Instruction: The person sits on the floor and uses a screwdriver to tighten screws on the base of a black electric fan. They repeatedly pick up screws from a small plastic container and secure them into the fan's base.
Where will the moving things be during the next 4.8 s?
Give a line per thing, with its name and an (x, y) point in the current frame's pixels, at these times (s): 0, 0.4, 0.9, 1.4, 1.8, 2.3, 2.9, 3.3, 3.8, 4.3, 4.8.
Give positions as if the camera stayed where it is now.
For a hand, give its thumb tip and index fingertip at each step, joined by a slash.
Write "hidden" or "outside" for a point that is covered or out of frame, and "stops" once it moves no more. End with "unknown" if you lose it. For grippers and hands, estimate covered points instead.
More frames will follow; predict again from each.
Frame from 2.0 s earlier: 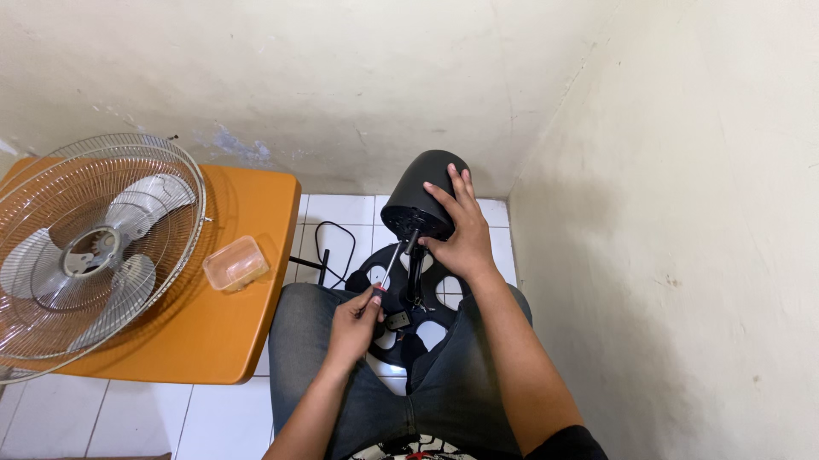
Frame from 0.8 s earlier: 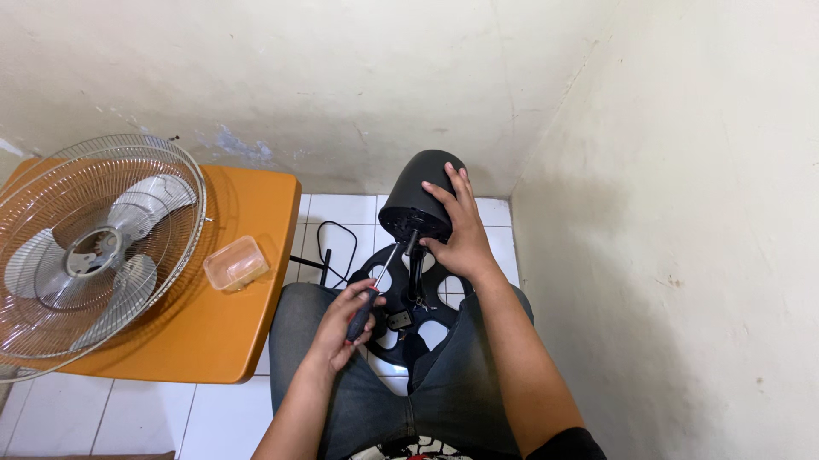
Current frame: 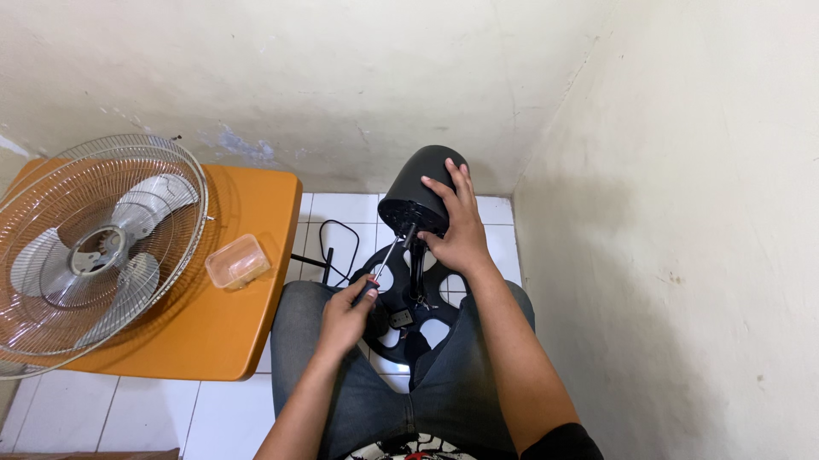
left hand: (370, 288)/(372, 276) (373, 281)/(384, 280) (375, 286)/(381, 271) (369, 292)/(380, 276) (376, 297)/(370, 272) (376, 291)/(397, 292) (364, 293)/(381, 282) (371, 292)/(376, 266) (365, 293)/(386, 299) (362, 288)/(383, 291) (369, 291)/(372, 283)

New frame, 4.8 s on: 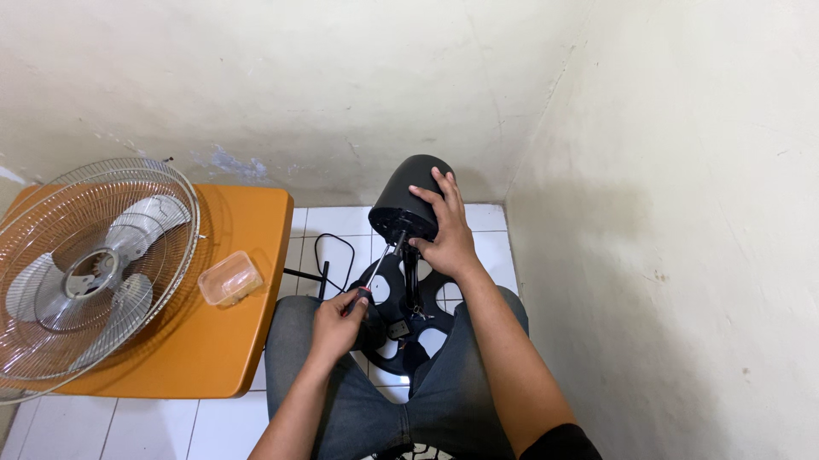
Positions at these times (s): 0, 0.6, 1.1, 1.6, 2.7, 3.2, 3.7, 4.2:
red and black screwdriver: (365, 290) (368, 292) (368, 294) (374, 290) (374, 300) (368, 301) (352, 264) (376, 231)
left hand: (364, 299)/(368, 292) (360, 303)/(372, 286) (355, 304)/(366, 282) (375, 308)/(374, 276) (367, 299)/(379, 274) (373, 312)/(362, 283) (371, 258)/(366, 242) (394, 224)/(390, 212)
right hand: (409, 246)/(411, 191) (410, 247)/(411, 192) (408, 247)/(409, 192) (409, 246)/(411, 191) (412, 245)/(410, 192) (412, 248)/(411, 193) (407, 227)/(408, 192) (408, 229)/(408, 198)

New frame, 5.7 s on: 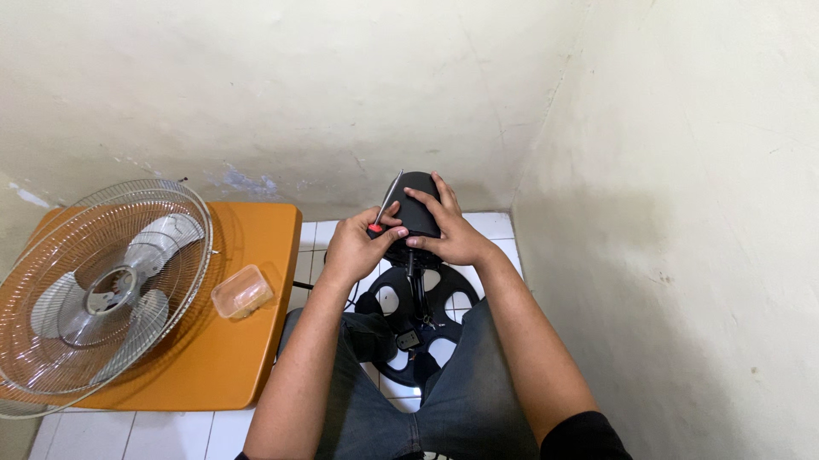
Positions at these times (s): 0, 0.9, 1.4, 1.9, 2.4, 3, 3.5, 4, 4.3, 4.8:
red and black screwdriver: (376, 226) (372, 223) (377, 233) (378, 241) (369, 240) (368, 241) (374, 241) (371, 243) (373, 248) (353, 279)
left hand: (407, 231)/(396, 226) (399, 227)/(395, 224) (402, 235)/(396, 202) (399, 234)/(387, 204) (391, 235)/(380, 202) (390, 234)/(380, 204) (397, 236)/(386, 207) (394, 236)/(387, 211) (390, 240)/(381, 206) (369, 262)/(371, 259)
right hand: (406, 247)/(408, 190) (408, 241)/(410, 188) (410, 238)/(411, 201) (417, 247)/(413, 196) (420, 260)/(410, 195) (420, 258)/(423, 197) (403, 196)/(391, 197) (429, 198)/(407, 200) stops

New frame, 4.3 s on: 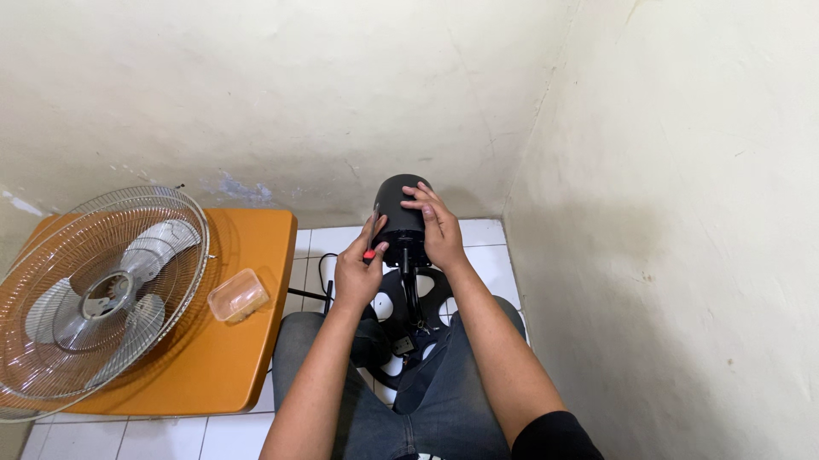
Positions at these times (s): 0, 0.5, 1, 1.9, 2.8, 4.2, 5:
red and black screwdriver: (369, 253) (349, 283) (374, 251) (363, 244) (366, 244) (300, 272) (211, 338)
black fan motor on stand: (404, 220) (402, 223) (401, 222) (401, 222) (404, 221) (400, 229) (388, 216)
left hand: (384, 244)/(376, 212) (364, 267)/(367, 265) (396, 245)/(386, 210) (389, 240)/(378, 210) (393, 242)/(378, 214) (319, 261)/(319, 249) (231, 323)/(234, 320)
right hand: (424, 203)/(403, 205) (428, 204)/(404, 205) (429, 203)/(404, 208) (399, 245)/(401, 196) (406, 251)/(404, 199) (411, 245)/(433, 198) (266, 322)/(250, 287)

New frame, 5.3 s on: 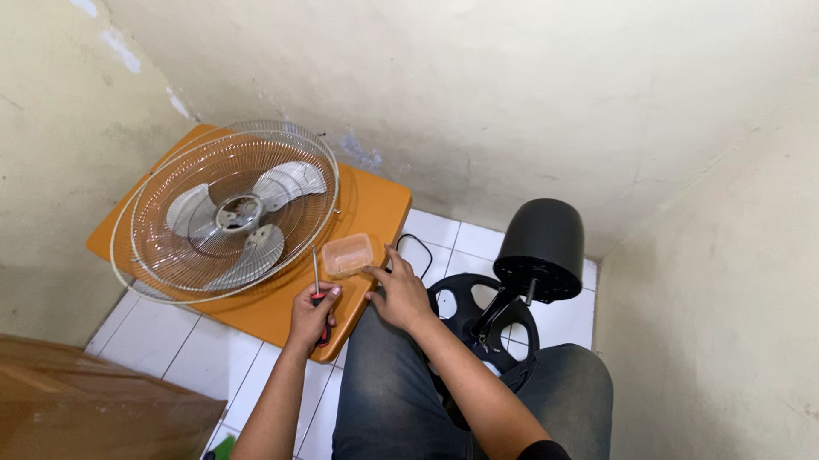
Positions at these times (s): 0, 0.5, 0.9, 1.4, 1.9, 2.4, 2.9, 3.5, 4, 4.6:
small clear plastic container: (348, 256) (353, 257) (357, 266) (356, 267) (353, 267) (353, 267) (352, 269) (352, 273) (351, 273) (349, 266)
right hand: (368, 298)/(366, 269) (363, 284)/(366, 263) (367, 277)/(370, 274) (371, 281)/(367, 263) (365, 277)/(363, 265) (366, 277)/(365, 263) (372, 278)/(372, 268) (372, 275)/(373, 266) (370, 278)/(372, 271) (361, 269)/(368, 261)

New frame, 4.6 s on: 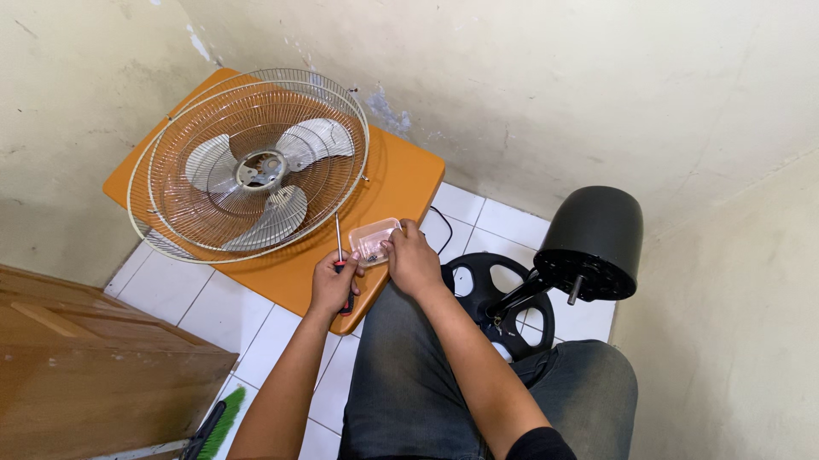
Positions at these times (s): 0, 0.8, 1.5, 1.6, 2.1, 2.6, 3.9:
red and black screwdriver: (340, 262) (342, 289) (533, 368) (543, 371) (546, 376) (538, 372) (515, 356)
small metal screw: hidden (431, 255) (585, 316) (596, 322) (607, 330) (603, 327) (561, 298)
left hand: (357, 254)/(357, 267) (349, 281)/(357, 292) (544, 382)/(547, 356) (556, 384)/(559, 358) (554, 381)/(562, 368) (544, 375)/(554, 362) (518, 354)/(529, 342)
right hand: (386, 244)/(394, 237) (435, 246)/(430, 245) (599, 321)/(586, 316) (610, 324)/(598, 318) (621, 330)/(604, 327) (618, 330)/(597, 317) (578, 297)/(621, 241)

